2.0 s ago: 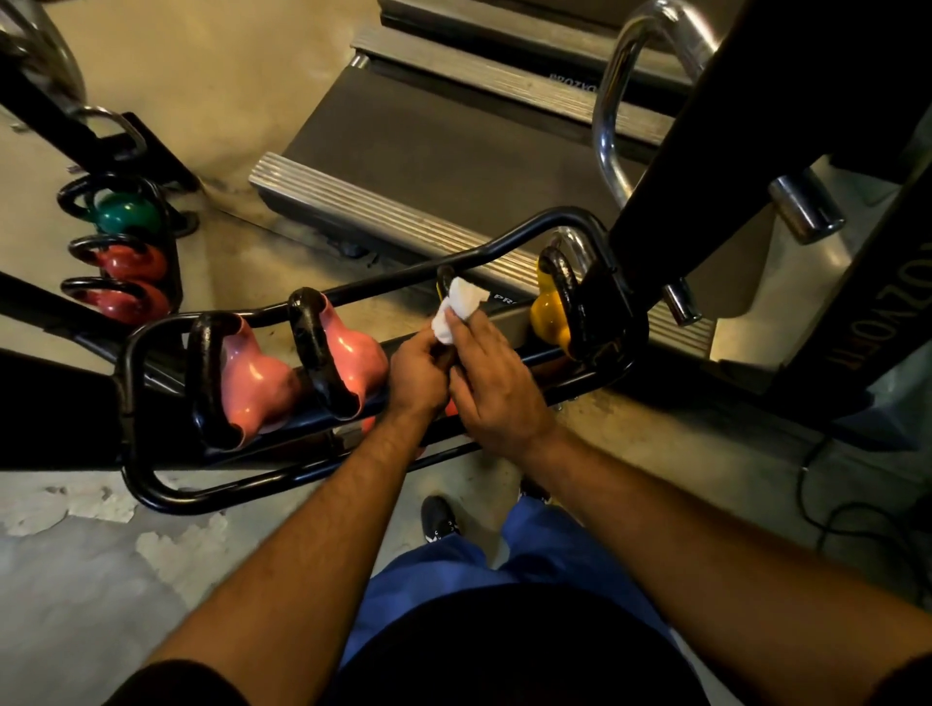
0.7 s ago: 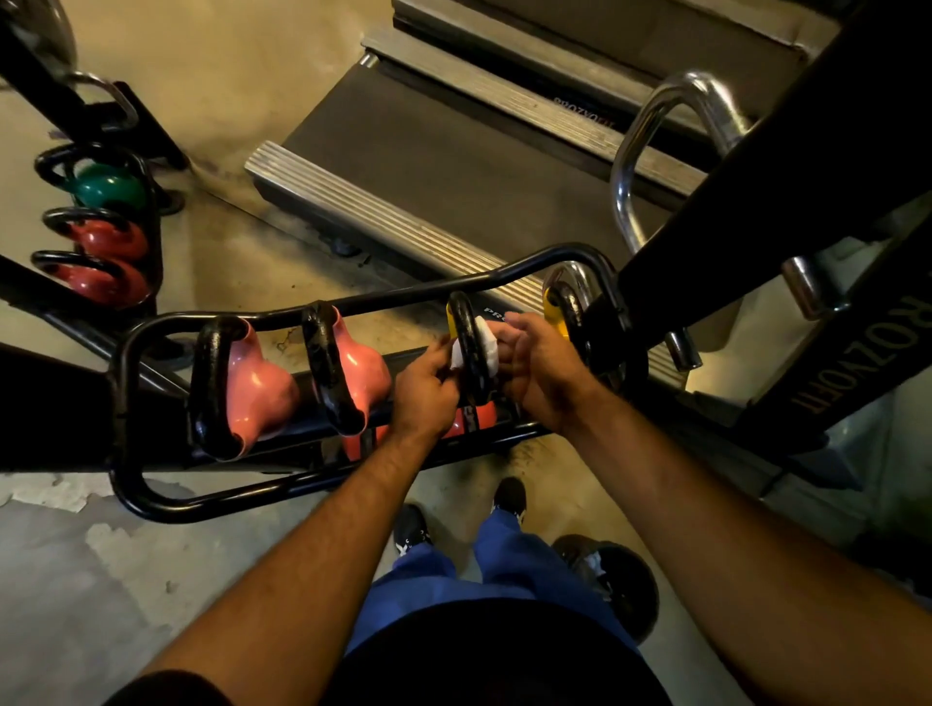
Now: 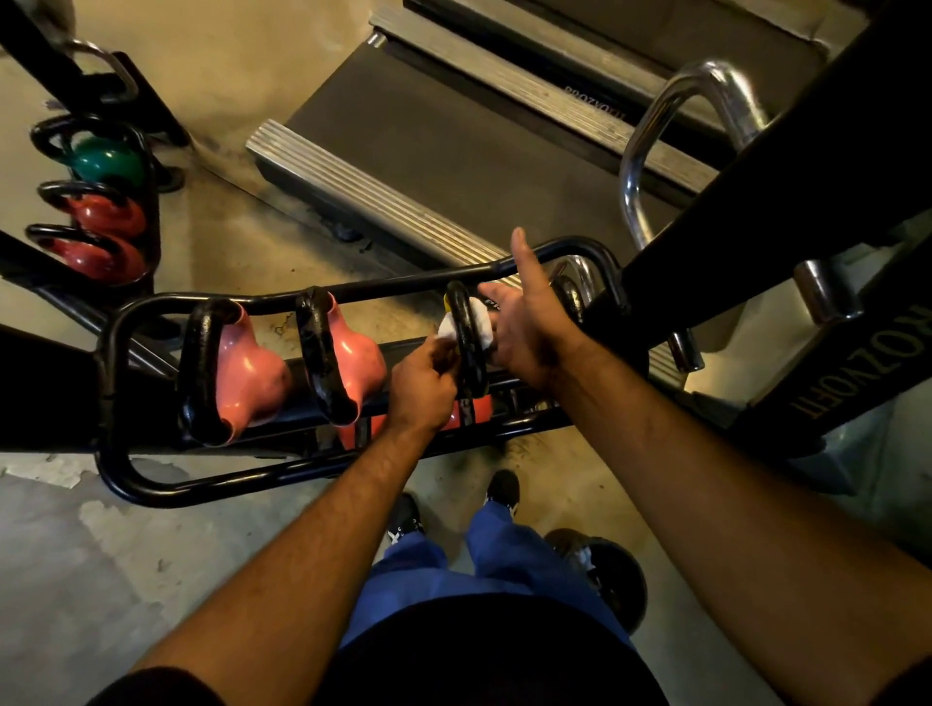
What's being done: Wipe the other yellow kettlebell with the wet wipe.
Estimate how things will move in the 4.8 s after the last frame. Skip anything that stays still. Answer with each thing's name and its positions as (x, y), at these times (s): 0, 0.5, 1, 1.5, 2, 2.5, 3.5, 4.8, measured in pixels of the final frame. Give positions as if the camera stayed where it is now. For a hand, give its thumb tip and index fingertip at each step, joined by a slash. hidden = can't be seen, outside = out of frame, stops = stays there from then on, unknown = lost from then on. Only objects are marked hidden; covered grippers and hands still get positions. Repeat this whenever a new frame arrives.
white wet wipe: (472, 325) (462, 314) (488, 383) (489, 359) (470, 320) (520, 340) (616, 339) (570, 278)
left hand: (462, 361)/(463, 337) (460, 360)/(464, 337) (470, 367)/(470, 326) (465, 358)/(466, 329) (463, 355)/(469, 342) (464, 356)/(475, 337) (570, 341)/(570, 315) (564, 336)/(569, 315)
right hand: (507, 235)/(476, 293) (471, 232)/(461, 288) (498, 363)/(467, 364) (481, 323)/(469, 314) (488, 300)/(466, 306) (518, 331)/(516, 324) (630, 339)/(623, 330) (553, 335)/(559, 301)

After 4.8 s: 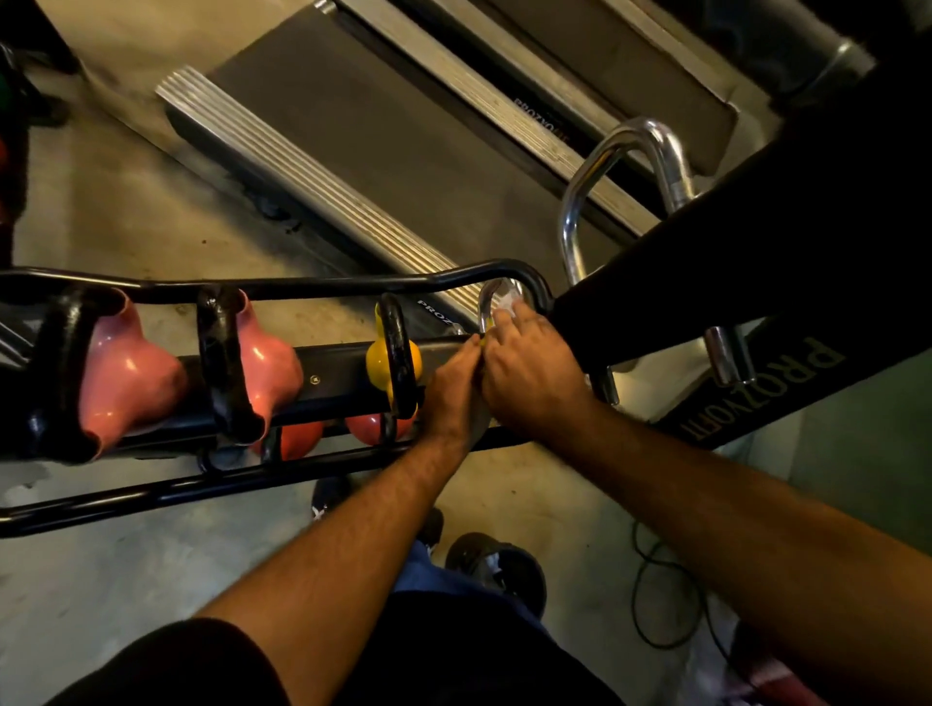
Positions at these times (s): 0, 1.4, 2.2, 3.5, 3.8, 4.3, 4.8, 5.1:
white wet wipe: (505, 303) (499, 325) (490, 394) (518, 367) (505, 343) (512, 305) (486, 298) (493, 293)
left hand: (494, 359)/(500, 339) (503, 355)/(499, 332) (493, 368)/(491, 340) (496, 366)/(493, 338) (481, 366)/(483, 352) (487, 369)/(493, 357) (480, 367)/(489, 359) (477, 366)/(483, 359)
right hand: (483, 359)/(492, 323) (506, 359)/(503, 336) (523, 427)/(495, 404) (499, 406)/(518, 357) (478, 387)/(512, 338) (476, 327)/(504, 300) (473, 333)/(483, 295) (472, 345)/(479, 301)

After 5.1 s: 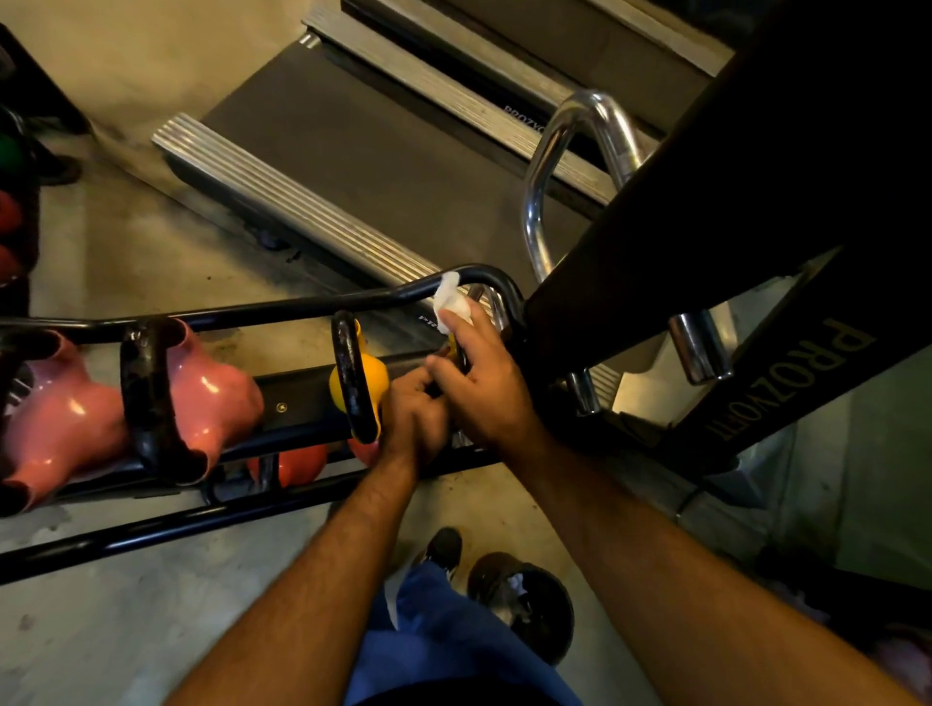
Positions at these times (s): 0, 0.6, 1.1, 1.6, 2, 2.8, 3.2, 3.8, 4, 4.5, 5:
white wet wipe: (450, 300) (437, 297) (437, 314) (456, 391) (458, 397) (451, 349) (451, 345) (461, 386) (462, 397) (509, 429) (470, 508)
left hand: (447, 380)/(455, 372) (434, 376)/(458, 385) (441, 378)/(458, 367) (472, 380)/(474, 353) (476, 383)/(475, 346) (468, 368)/(469, 350) (471, 372)/(471, 350) (479, 380)/(477, 348) (477, 382)/(465, 352) (481, 383)/(479, 356) (428, 441)/(427, 423)
right hand: (430, 358)/(438, 311) (430, 362)/(436, 304) (439, 385)/(437, 329) (474, 394)/(456, 389) (474, 399)/(456, 386) (484, 307)/(459, 319) (474, 321)/(483, 302) (476, 388)/(459, 367) (483, 398)/(468, 382) (516, 428)/(512, 417) (471, 506)/(463, 506)

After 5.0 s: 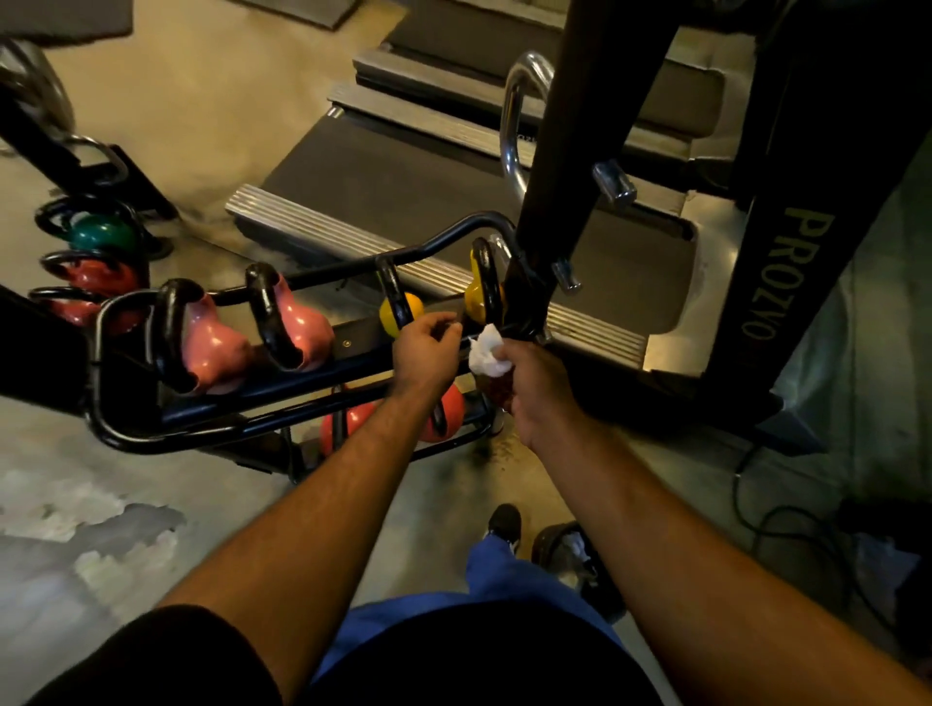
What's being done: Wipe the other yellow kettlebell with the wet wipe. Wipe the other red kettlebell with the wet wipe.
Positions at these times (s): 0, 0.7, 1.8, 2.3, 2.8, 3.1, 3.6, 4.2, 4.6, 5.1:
white wet wipe: (488, 352) (358, 512) (314, 457) (322, 431) (328, 455) (322, 446) (314, 422) (314, 405) stops
left hand: (455, 327)/(454, 320) (313, 510)/(318, 501) (324, 449)/(326, 433) (336, 437)/(339, 418) stops
right hand: (489, 353)/(482, 350) (372, 517)/(356, 496) (322, 467)/(320, 464) (334, 450)/(327, 432) (338, 469)/(333, 454) (330, 466)/(330, 441) (315, 449)/(321, 416) (299, 431)/(334, 407) (304, 431)/(336, 409) (313, 433)/(330, 417)

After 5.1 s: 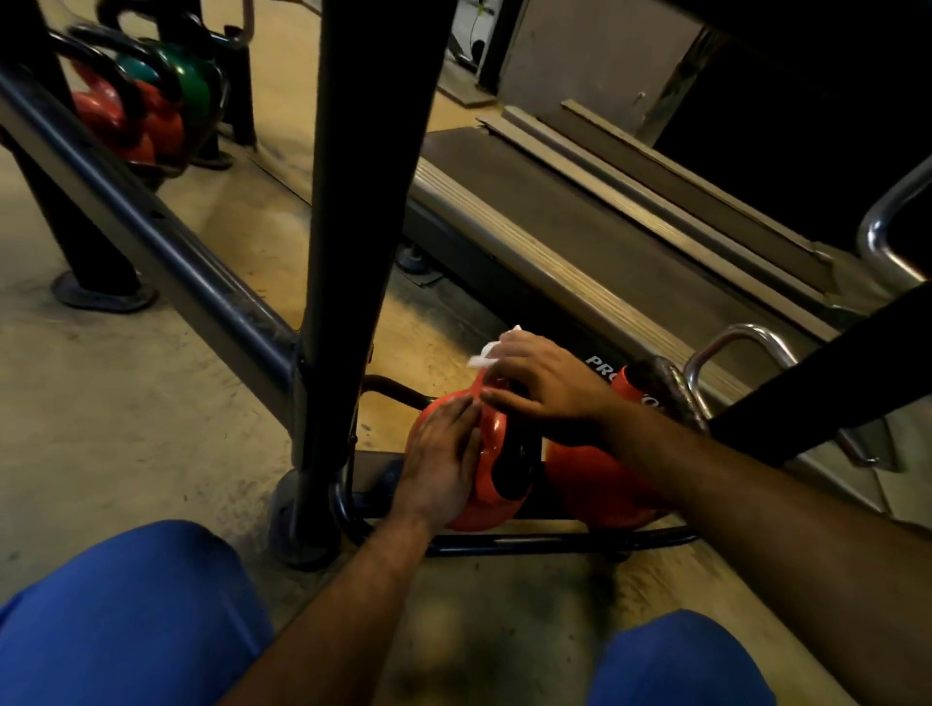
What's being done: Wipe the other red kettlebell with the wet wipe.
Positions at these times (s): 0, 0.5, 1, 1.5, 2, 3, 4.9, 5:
white wet wipe: (486, 354) (514, 331) (536, 343) (549, 340) (544, 336) (544, 376) hidden hidden
left hand: (480, 427)/(480, 398) (482, 426)/(481, 397) (493, 422)/(488, 395) (475, 436)/(468, 427) (474, 430)/(494, 439) (488, 433)/(502, 429) unknown
right hand: (479, 389)/(487, 385) (507, 363)/(498, 335) (522, 408)/(511, 353) (545, 362)/(533, 327) (546, 352)/(533, 323) (544, 434)/(523, 378) unknown

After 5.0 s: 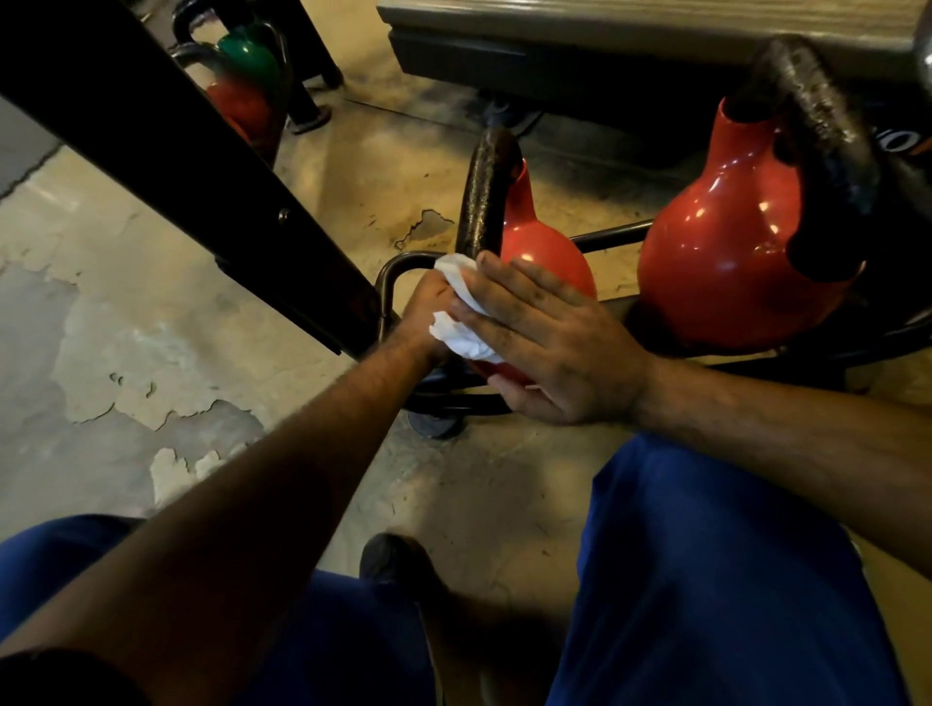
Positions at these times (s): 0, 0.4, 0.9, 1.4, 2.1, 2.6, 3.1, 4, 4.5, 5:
white wet wipe: hidden hidden (457, 205) (491, 229) (514, 254) (508, 263) (520, 171) (517, 180) stops

